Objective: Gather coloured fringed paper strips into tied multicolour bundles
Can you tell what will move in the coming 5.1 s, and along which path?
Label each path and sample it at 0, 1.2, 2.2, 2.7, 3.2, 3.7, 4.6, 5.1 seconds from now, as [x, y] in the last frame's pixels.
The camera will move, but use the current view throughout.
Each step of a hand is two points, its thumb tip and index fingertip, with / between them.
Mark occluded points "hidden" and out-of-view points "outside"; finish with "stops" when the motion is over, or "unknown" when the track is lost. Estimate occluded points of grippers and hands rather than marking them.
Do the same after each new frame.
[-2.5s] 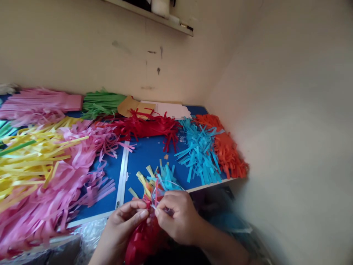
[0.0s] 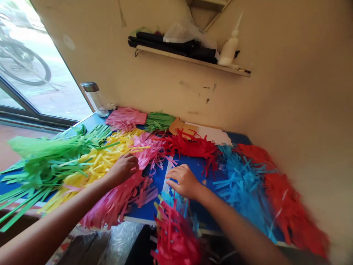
pink fringed paper strip: hidden [131, 165] [116, 160] [158, 134] [194, 168] [202, 185] [200, 180] [194, 176]
left hand: [140, 168]/[137, 171] [133, 161]/[132, 163] [110, 140]/[106, 146] [161, 134]/[160, 137] [178, 181]/[186, 175] [189, 188]/[196, 185] [200, 194]/[202, 180] [177, 171]/[170, 167]
right hand: [166, 182]/[165, 180] [138, 182]/[139, 168] [127, 195]/[133, 179] [145, 180]/[144, 171] [228, 163]/[220, 161] [220, 187]/[221, 176] [202, 190]/[197, 187] [203, 189]/[198, 186]

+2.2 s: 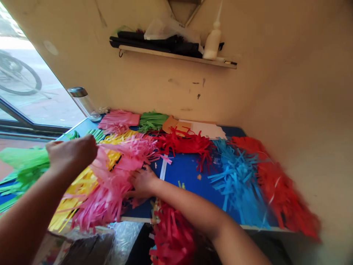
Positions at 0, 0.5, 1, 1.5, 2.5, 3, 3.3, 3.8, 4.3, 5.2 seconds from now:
pink fringed paper strip: [108, 163] [145, 135] [186, 165] [196, 180] [194, 176] [189, 173] [198, 173] [190, 173] [191, 175] [197, 175]
left hand: [100, 145]/[96, 151] [147, 134]/[148, 138] [172, 178]/[180, 173] [184, 184]/[191, 181] [193, 189]/[196, 176] [170, 169]/[163, 166] [197, 190]/[195, 181] [185, 169]/[179, 176] [183, 170]/[179, 176] [187, 178]/[188, 176]
right hand: [122, 197]/[129, 181] [137, 180]/[135, 172] [219, 157]/[211, 155] [213, 181]/[214, 170] [197, 186]/[192, 182] [198, 184]/[193, 182] [198, 185]/[194, 184] [200, 173]/[200, 175] [199, 173]/[200, 174] [208, 172]/[207, 168]

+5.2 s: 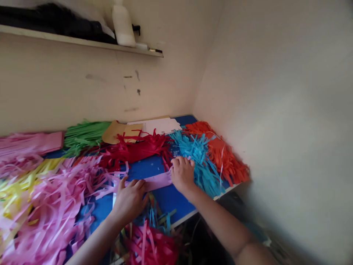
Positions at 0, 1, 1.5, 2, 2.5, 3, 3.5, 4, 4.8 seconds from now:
pink fringed paper strip: [158, 181] [152, 179] [151, 179] [153, 177] [152, 180] [150, 180] [153, 178] [150, 178] [150, 181]
left hand: [147, 190]/[149, 186] [142, 186]/[144, 185] [140, 181]/[137, 187] [147, 182]/[145, 177] [143, 187]/[145, 188] [141, 182]/[136, 190] [138, 183]/[142, 181] [143, 182]/[144, 185] [137, 184]/[136, 187]
right hand: [168, 173]/[167, 168] [165, 178]/[162, 178] [162, 173]/[165, 174] [161, 174]/[165, 174] [162, 180]/[162, 181] [160, 174]/[161, 174] [162, 170]/[162, 168] [154, 179]/[155, 177] [163, 174]/[165, 174]

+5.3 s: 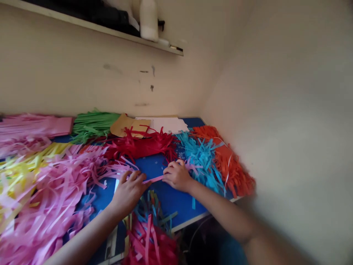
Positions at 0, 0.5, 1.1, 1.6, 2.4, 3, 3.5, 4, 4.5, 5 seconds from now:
pink fringed paper strip: [156, 179] [155, 176] [149, 178] [150, 178] [142, 213] [137, 245] [93, 218] [145, 218] [152, 216] [154, 221]
left hand: [141, 184]/[151, 182] [149, 178]/[150, 181] [137, 183]/[141, 183] [140, 180]/[142, 180] [129, 218]/[141, 211] [126, 239]/[131, 230] [98, 210]/[103, 200] [150, 207]/[149, 205] [155, 213]/[157, 211] [158, 223]/[156, 215]
right hand: [163, 178]/[164, 177] [156, 177]/[158, 176] [158, 176]/[159, 176] [159, 174]/[159, 174] [138, 219]/[141, 222] [119, 235]/[131, 223] [155, 162]/[154, 164] [152, 209]/[155, 202] [154, 211]/[159, 207] [157, 228]/[158, 213]

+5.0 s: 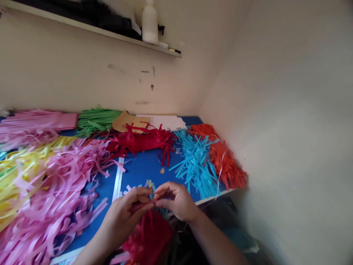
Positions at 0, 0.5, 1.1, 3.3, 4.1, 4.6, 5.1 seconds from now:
multicolour paper tassel bundle: [149, 236] [149, 236] [149, 236] [151, 227] [148, 241] [146, 237] [140, 230]
thin white ribbon: [221, 171] [221, 171] [221, 171] [174, 193] [142, 211] [212, 179] [193, 192]
pink fringed paper strip: [150, 202] [152, 207] [151, 209] [150, 211] [149, 224] [138, 211] [141, 230]
left hand: [153, 203]/[152, 197] [155, 208]/[154, 205] [151, 206]/[156, 206] [150, 219]/[152, 213] [149, 212]/[139, 215] [171, 218]/[173, 221] [41, 197]/[50, 190]
right hand: [152, 207]/[153, 196] [155, 206]/[156, 207] [157, 204]/[156, 205] [177, 164]/[171, 170] [147, 212]/[146, 206] unknown

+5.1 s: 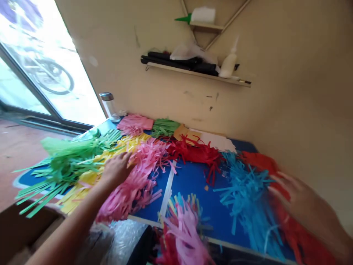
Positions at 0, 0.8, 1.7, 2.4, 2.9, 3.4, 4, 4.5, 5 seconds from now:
yellow fringed paper strip: hidden [113, 166] [113, 166] [113, 166] [111, 167] [114, 165] [115, 154] [113, 150] [188, 165]
left hand: [138, 169]/[140, 166] [123, 163]/[120, 161] [121, 165]/[121, 158] [119, 162]/[123, 165] [119, 159]/[118, 161] [119, 159]/[119, 161] [112, 140]/[104, 141] [110, 124]/[104, 123] [178, 175]/[182, 173]
right hand: [267, 192]/[261, 182] [185, 204]/[180, 199] [175, 208]/[172, 204] [179, 210]/[178, 210] [179, 210]/[178, 210] unknown

